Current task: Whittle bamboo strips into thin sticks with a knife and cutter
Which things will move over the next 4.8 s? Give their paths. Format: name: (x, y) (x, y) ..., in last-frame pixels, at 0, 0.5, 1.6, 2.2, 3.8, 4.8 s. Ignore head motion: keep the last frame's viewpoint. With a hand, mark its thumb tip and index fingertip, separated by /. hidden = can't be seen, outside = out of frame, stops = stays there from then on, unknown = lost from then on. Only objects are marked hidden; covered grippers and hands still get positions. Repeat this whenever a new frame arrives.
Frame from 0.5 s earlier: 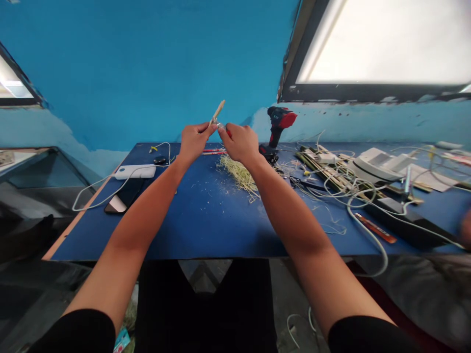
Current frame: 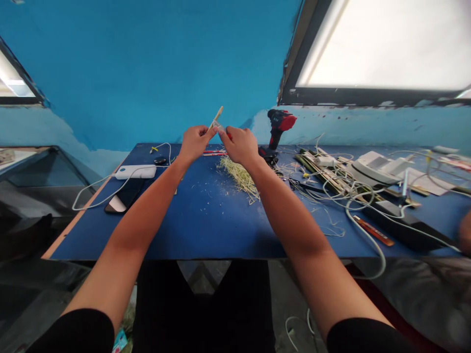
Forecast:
red utility knife: (227, 133) (227, 134) (227, 138) (226, 138) (227, 137) (251, 118)
right hand: (220, 131)/(225, 143) (221, 130)/(224, 144) (218, 133)/(223, 146) (219, 134)/(224, 146) (220, 133)/(224, 145) (236, 115)/(237, 120)

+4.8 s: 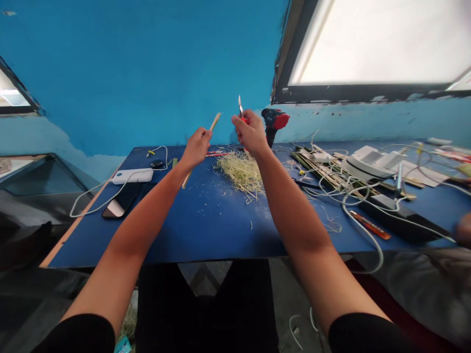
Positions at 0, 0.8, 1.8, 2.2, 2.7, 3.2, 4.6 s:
red utility knife: (244, 119) (239, 123) (223, 134) (223, 135) (223, 136) (223, 138) (221, 142)
right hand: (228, 116)/(230, 121) (230, 119)/(229, 127) (215, 129)/(220, 143) (215, 130)/(220, 141) (214, 131)/(219, 143) (214, 132)/(219, 144) (214, 137)/(218, 149)

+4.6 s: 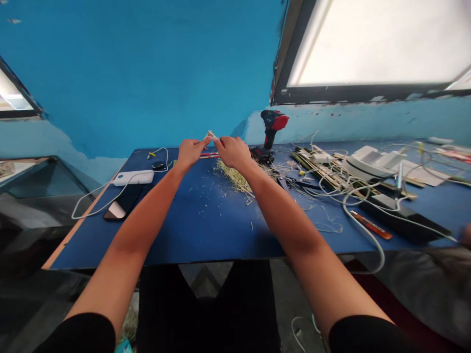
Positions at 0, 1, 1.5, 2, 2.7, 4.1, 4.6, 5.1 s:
pale bamboo strip: (208, 137) (200, 154) (216, 149) (208, 132) (218, 133) (204, 125) (212, 120) (204, 113)
red utility knife: (222, 143) (236, 150) (248, 142) (227, 133) (229, 132) (220, 141) (225, 133) (219, 141)
left hand: (212, 135)/(205, 151) (211, 144)/(211, 143) (220, 146)/(219, 155) (207, 132)/(210, 140) (206, 127)/(208, 143) (200, 131)/(202, 137) (207, 128)/(207, 136) (200, 124)/(201, 133)
right hand: (214, 138)/(218, 150) (223, 130)/(224, 139) (238, 118)/(241, 127) (211, 130)/(218, 133) (221, 133)/(214, 135) (207, 135)/(224, 148) (213, 127)/(230, 142) (206, 134)/(224, 148)

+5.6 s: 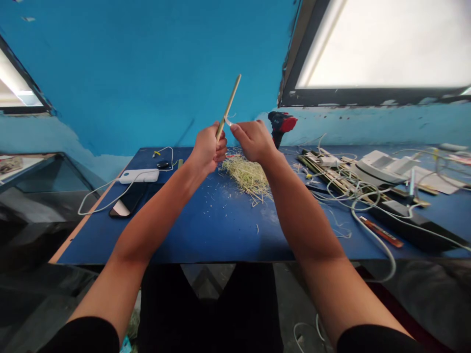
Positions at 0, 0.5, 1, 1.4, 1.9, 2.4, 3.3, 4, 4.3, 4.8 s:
pale bamboo strip: (227, 111) (246, 113) (235, 114) (252, 123) (232, 117) (254, 127) (245, 131) (239, 132) (228, 128) (231, 122)
red utility knife: (238, 129) (261, 118) (240, 128) (272, 115) (241, 132) (278, 117) (265, 124) (274, 122) (279, 125) (266, 150)
left hand: (217, 122)/(216, 133) (232, 124)/(229, 138) (222, 124)/(219, 137) (238, 131)/(234, 144) (220, 128)/(219, 140) (238, 136)/(235, 148) (233, 137)/(231, 149) (227, 137)/(222, 146) (215, 131)/(204, 141) (220, 134)/(206, 143)
right hand: (226, 124)/(241, 140) (252, 107)/(261, 128) (228, 122)/(241, 140) (266, 104)/(270, 127) (232, 122)/(244, 140) (274, 104)/(276, 127) (260, 114)/(263, 134) (268, 115)/(268, 132) (274, 119)/(275, 132) (261, 160)/(265, 159)

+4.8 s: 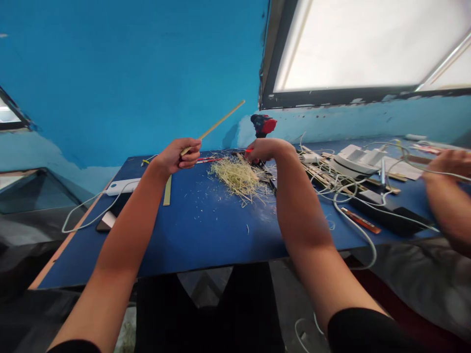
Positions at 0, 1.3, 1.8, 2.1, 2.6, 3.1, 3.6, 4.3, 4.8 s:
pale bamboo strip: (212, 128) (206, 126) (203, 126) (215, 130) (207, 125) (222, 122) (210, 112) (226, 123) (212, 118)
red utility knife: (250, 152) (219, 138) (216, 141) (231, 132) (222, 138) (238, 125) (219, 135) (247, 118) (219, 135)
left hand: (203, 140)/(190, 150) (201, 132)/(200, 144) (200, 134)/(199, 143) (213, 134)/(208, 147) (204, 131)/(200, 147) (219, 133)/(212, 151) (206, 139)/(210, 138) (212, 141)/(211, 151) (202, 138)/(202, 145)
right hand: (247, 162)/(250, 161) (208, 133)/(225, 147) (205, 135)/(223, 149) (220, 124)/(234, 142) (209, 131)/(226, 147) (229, 115)/(240, 136) (208, 131)/(224, 143) (235, 111)/(246, 130) (209, 131)/(223, 145)

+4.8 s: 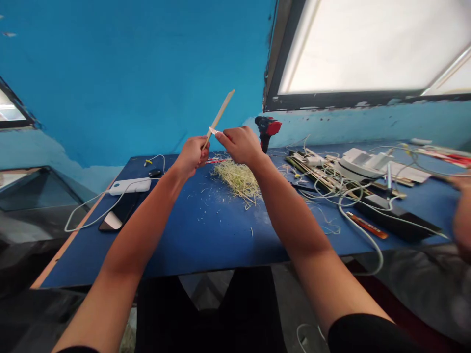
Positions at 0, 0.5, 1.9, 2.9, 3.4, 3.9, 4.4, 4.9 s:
pale bamboo strip: (218, 119) (224, 131) (203, 118) (201, 157) (207, 155) (207, 149) (204, 126) (211, 117)
red utility knife: (224, 136) (244, 128) hidden (217, 156) (232, 146) (231, 149) (215, 145) (217, 143)
left hand: (207, 139)/(207, 146) (210, 146)/(209, 153) (210, 139)/(209, 141) (204, 144)/(211, 151) (205, 142)/(207, 157) (200, 147)/(199, 157) (195, 136)/(197, 144) (200, 132)/(201, 143)
right hand: (214, 132)/(228, 147) (235, 120)/(245, 139) unknown

